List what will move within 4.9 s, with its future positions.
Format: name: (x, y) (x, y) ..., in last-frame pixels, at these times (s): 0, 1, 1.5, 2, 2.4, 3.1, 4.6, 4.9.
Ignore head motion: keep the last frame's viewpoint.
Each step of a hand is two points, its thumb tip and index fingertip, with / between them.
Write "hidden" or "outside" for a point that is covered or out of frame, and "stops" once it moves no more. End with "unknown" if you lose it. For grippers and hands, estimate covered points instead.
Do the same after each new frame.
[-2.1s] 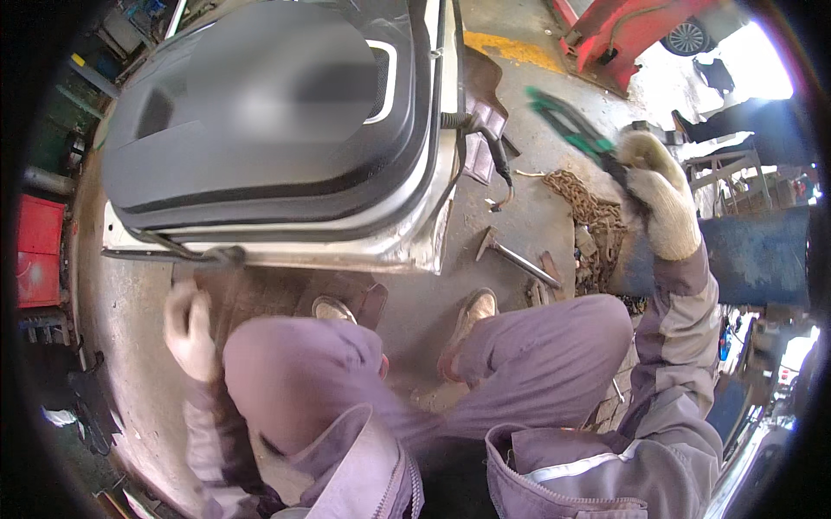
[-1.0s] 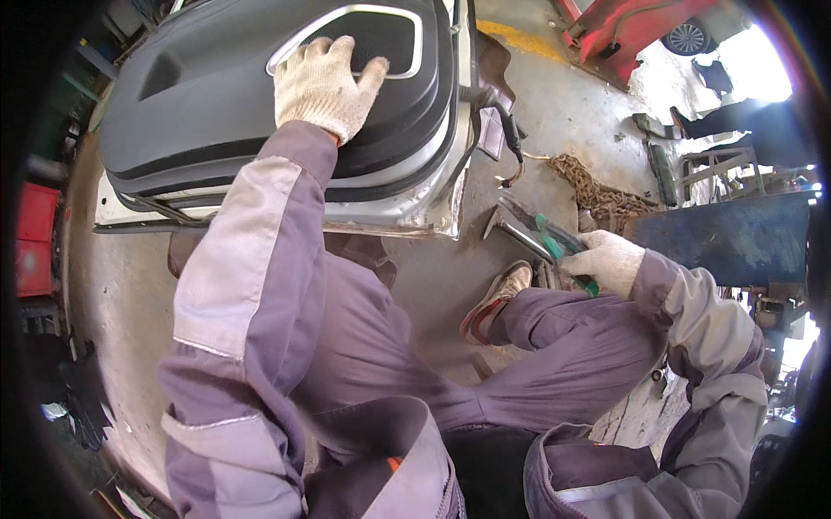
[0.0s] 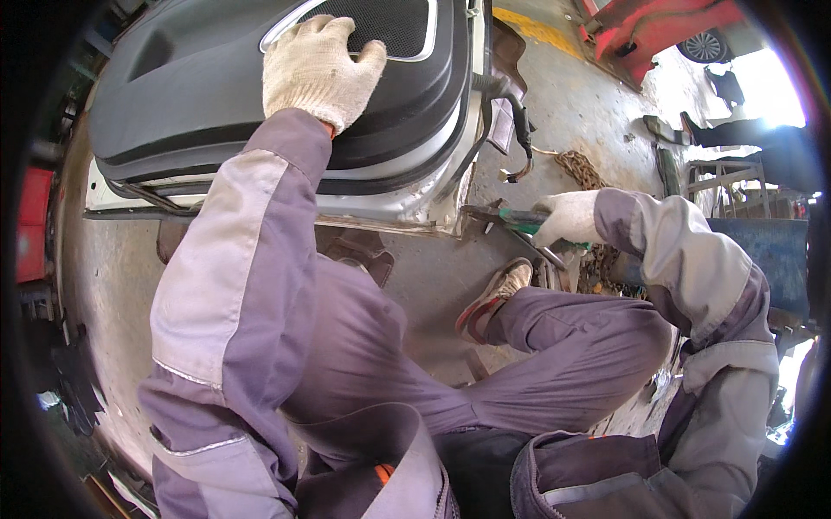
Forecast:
green-handled pliers: (512, 217) (514, 212) (506, 214) (513, 206) (516, 198) (505, 199) (512, 179) (509, 194)
right hand: (538, 241)/(545, 224) (528, 241)/(539, 239) (519, 247)/(533, 248) (526, 234)/(538, 233) (536, 226)/(547, 224) (523, 229)/(533, 226) (528, 202)/(536, 204) (519, 219)/(527, 221)

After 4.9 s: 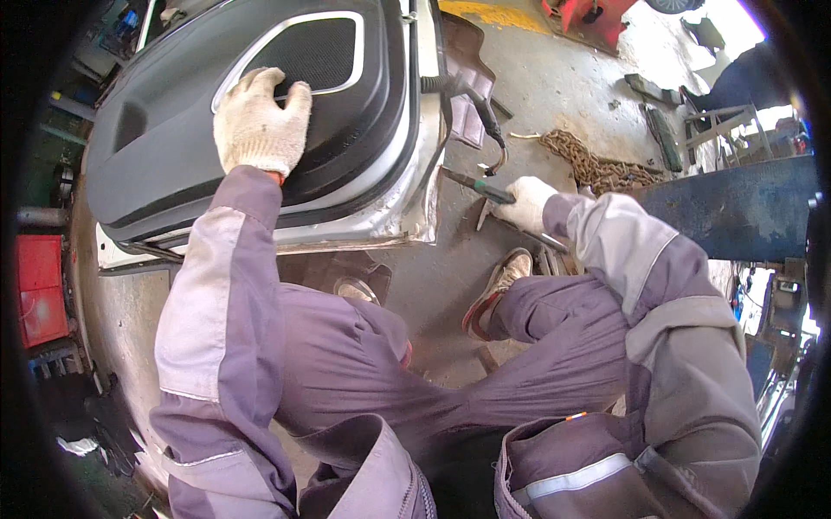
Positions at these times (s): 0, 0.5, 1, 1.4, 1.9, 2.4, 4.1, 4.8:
green-handled pliers: (484, 188) (484, 204) (487, 216) (486, 198) (480, 204) (475, 212) (475, 234) (486, 224)
right hand: (498, 212)/(509, 212) (507, 231)/(515, 221) (505, 242)/(513, 238) (504, 226)/(513, 222) (492, 229)/(510, 232) (491, 241)/(497, 240) (488, 266)/(494, 262) (499, 251)/(511, 255)

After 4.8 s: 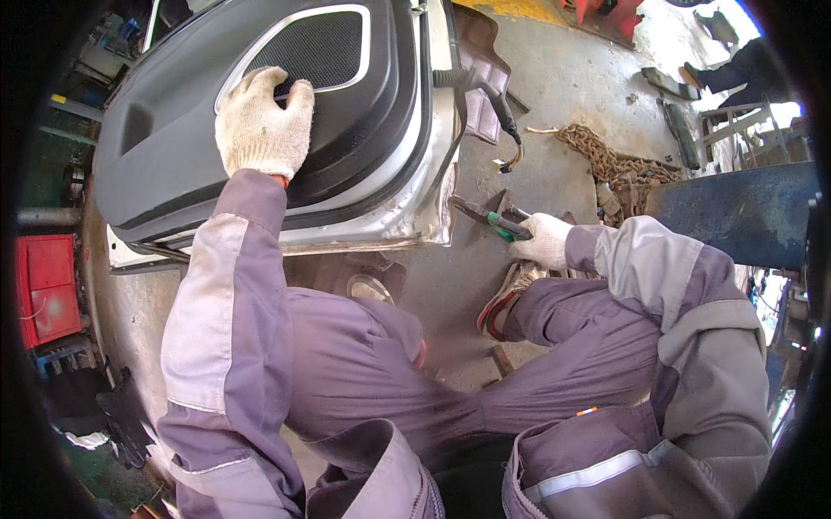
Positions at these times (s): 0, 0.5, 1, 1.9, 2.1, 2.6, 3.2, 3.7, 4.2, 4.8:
green-handled pliers: (499, 223) (493, 238) (496, 246) (497, 218) (500, 224) (496, 229) (500, 200) (502, 213) (503, 181) (498, 192)
right hand: (513, 251)/(525, 255) (518, 268)/(541, 267) (516, 276)/(536, 277) (518, 246)/(536, 242) (517, 247)/(527, 245) (510, 257)/(521, 253) (517, 223)/(531, 219) (515, 236)/(522, 229) (518, 211)/(527, 207) (508, 219)/(518, 220)

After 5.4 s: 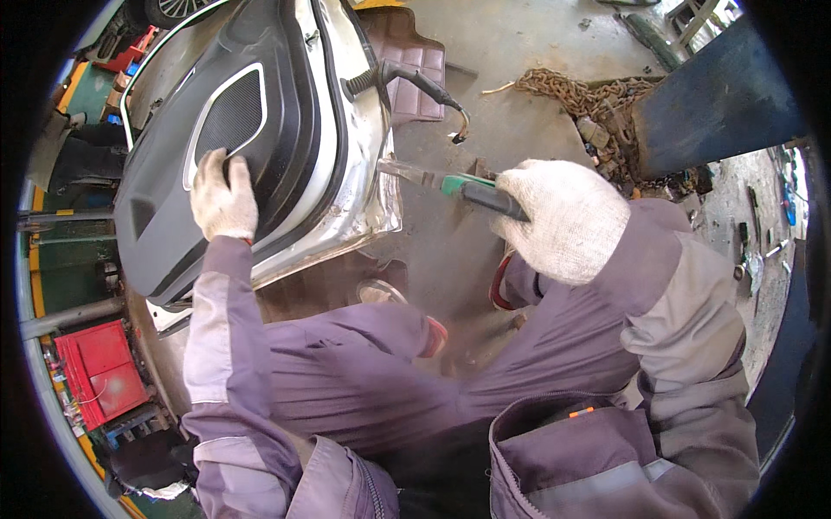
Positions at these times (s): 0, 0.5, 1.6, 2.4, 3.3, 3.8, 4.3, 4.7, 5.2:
green-handled pliers: (461, 187) (486, 189) (479, 237) (466, 244) (458, 247) (457, 242) (484, 203) (478, 209) (461, 222)
black rubber door seal strip: (386, 132) (386, 132) (386, 132) (386, 132) (386, 132) (386, 132) (386, 132) (386, 132) (387, 104)
left hand: (240, 158)/(221, 150) (427, 318)/(415, 307) (439, 494)/(483, 490) (433, 334)/(427, 318) (434, 334)/(432, 303) (437, 334)/(429, 313) (408, 248)/(393, 237) (385, 188)/(377, 185) (402, 120)/(393, 113)
right hand: (504, 223)/(515, 204) (529, 219)/(538, 200) (535, 246)/(530, 238) (526, 256)/(521, 248) (530, 274)/(518, 259) (519, 253)/(514, 249) (537, 216)/(531, 209) (527, 223)/(522, 211) (520, 233)/(513, 229)

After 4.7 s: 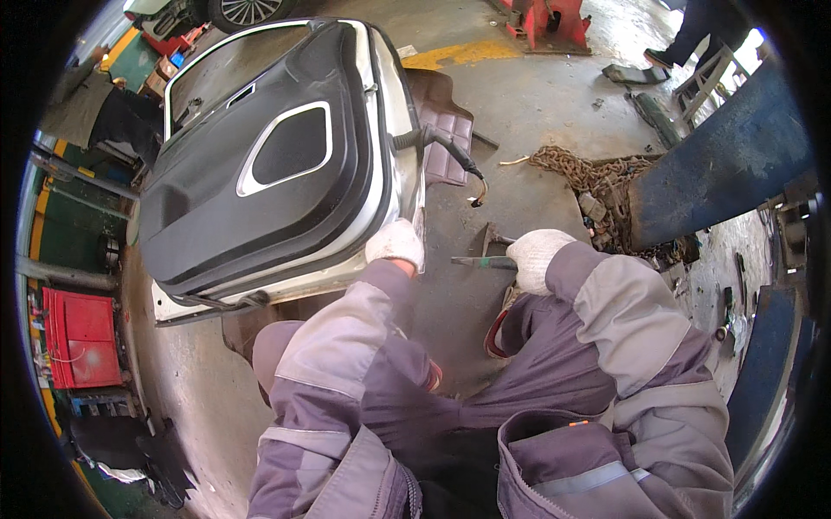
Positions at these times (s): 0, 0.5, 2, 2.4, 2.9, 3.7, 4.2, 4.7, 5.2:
green-handled pliers: (488, 262) (475, 271) (440, 299) (435, 295) (431, 295) (432, 295) (436, 296) (437, 294) (462, 274)
black rubber door seal strip: (421, 182) (425, 163) (418, 178) (413, 187) (391, 71) (408, 78) (422, 97) (435, 130) (414, 94)
left hand: (411, 234)/(403, 231) (436, 180)/(428, 172) (430, 155)/(432, 148) (414, 164)/(415, 161) (395, 86)/(383, 82) (411, 93)/(410, 84) (448, 143)/(446, 135) (439, 117)/(422, 111) (407, 117)/(402, 97)
right hand: (527, 278)/(524, 268) (521, 284)/(515, 281) (488, 313)/(481, 312) (489, 310)/(481, 307) (482, 310)/(476, 307) (488, 306)/(481, 305) (485, 308)/(481, 308) (489, 306)/(488, 303) (512, 278)/(507, 275)

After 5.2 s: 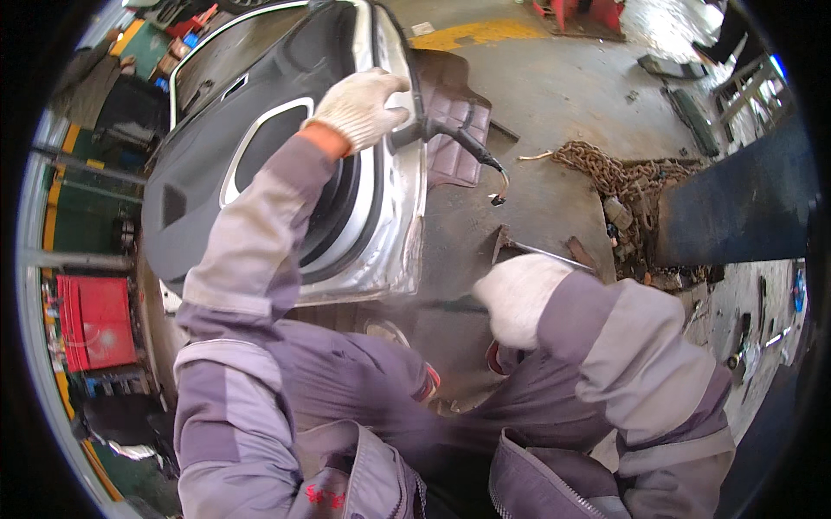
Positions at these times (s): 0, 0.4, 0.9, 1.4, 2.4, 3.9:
green-handled pliers: (457, 305) (488, 252) (461, 272) (448, 268) (476, 261) (462, 288)
left hand: (404, 113)/(400, 88) (308, 206)/(285, 175) (319, 209)/(293, 174) (321, 203)/(294, 170) (401, 289)/(396, 278) (325, 215)/(323, 203)
right hand: (512, 317)/(509, 308) (521, 279)/(526, 265) (479, 305)/(493, 299) (484, 298)/(469, 270) (509, 306)/(506, 277) (496, 321)/(492, 308)

